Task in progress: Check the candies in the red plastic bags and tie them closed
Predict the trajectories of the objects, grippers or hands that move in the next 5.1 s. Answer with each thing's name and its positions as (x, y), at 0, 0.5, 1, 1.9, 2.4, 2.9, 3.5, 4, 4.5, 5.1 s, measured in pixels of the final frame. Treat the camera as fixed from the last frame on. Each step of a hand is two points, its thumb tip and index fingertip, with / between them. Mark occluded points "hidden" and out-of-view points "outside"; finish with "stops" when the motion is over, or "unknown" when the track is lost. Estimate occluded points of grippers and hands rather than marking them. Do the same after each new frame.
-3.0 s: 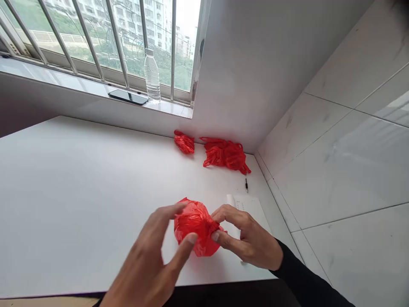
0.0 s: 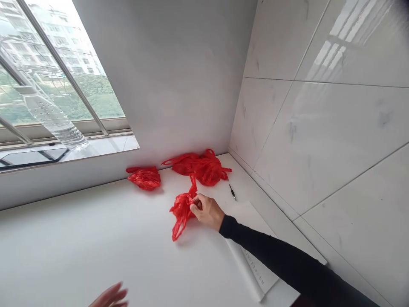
red plastic bag of candies: (184, 209) (212, 291) (215, 303) (221, 290) (227, 296) outside outside outside outside outside
right hand: (192, 206)/(193, 207) (226, 250)/(228, 251) (237, 268)/(242, 282) (238, 267)/(215, 260) (250, 250)/(245, 273) outside/(227, 306) (227, 301)/outside (230, 287)/(226, 270) (234, 284)/(234, 285) (237, 285)/(236, 282)

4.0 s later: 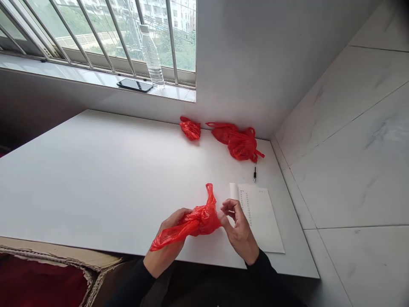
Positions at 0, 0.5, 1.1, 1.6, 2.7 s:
red plastic bag of candies: (201, 220) (204, 224) (209, 228) (210, 228) (207, 224)
left hand: (192, 221)/(197, 221) (186, 223)/(194, 206) (192, 212)/(194, 207) (198, 215)/(197, 210) (180, 204)/(176, 203)
right hand: (220, 212)/(221, 205) (223, 213)/(222, 215) (225, 213)/(225, 214) (229, 215)/(227, 212) (247, 219)/(242, 213)

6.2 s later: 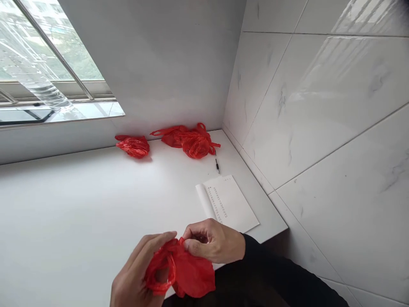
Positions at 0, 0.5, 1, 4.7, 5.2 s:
red plastic bag of candies: (185, 269) (187, 264) (174, 247) hidden hidden
right hand: (181, 254)/(186, 257) (183, 238)/(185, 240) (208, 218)/(204, 229) unknown

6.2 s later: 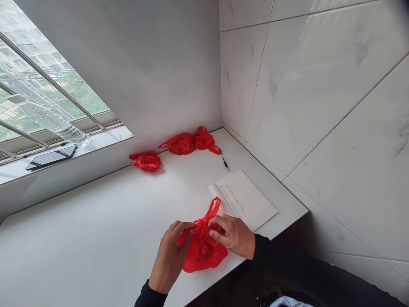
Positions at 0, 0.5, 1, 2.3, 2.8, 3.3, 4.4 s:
red plastic bag of candies: (204, 247) (200, 240) (201, 240) (203, 252) (208, 255) (211, 260) (213, 266)
left hand: (189, 231)/(194, 230) (187, 230)/(187, 222) (177, 234)/(172, 224) (170, 269)/(165, 298) (177, 277)/(174, 247) (176, 274)/(171, 242) (165, 282)/(184, 259)
right hand: (212, 233)/(210, 228) (207, 225)/(207, 215) (218, 218)/(227, 220) (221, 241)/(217, 234) (214, 247)/(213, 243) (216, 252)/(221, 257) (215, 261)/(209, 256)

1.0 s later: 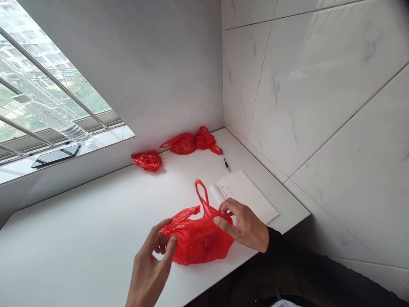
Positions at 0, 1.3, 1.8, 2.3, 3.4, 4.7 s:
red plastic bag of candies: (201, 240) (203, 252) (208, 255) (210, 260) (212, 267) (217, 255)
left hand: (176, 235)/(171, 224) (168, 270)/(163, 298) (175, 279)/(173, 248) (174, 275)/(170, 243) (163, 284)/(182, 261) (167, 263)/(165, 260)
right hand: (218, 219)/(226, 221) (221, 242)/(217, 235) (214, 248)/(212, 244) (216, 253)/(220, 258) (214, 263)/(208, 256) (241, 213)/(243, 218)

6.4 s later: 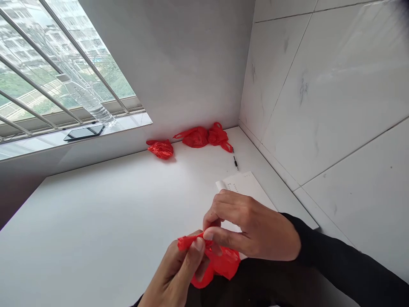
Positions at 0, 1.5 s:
red plastic bag of candies: (215, 260) (206, 256)
right hand: (205, 239)/(206, 235) (204, 231)/(200, 210)

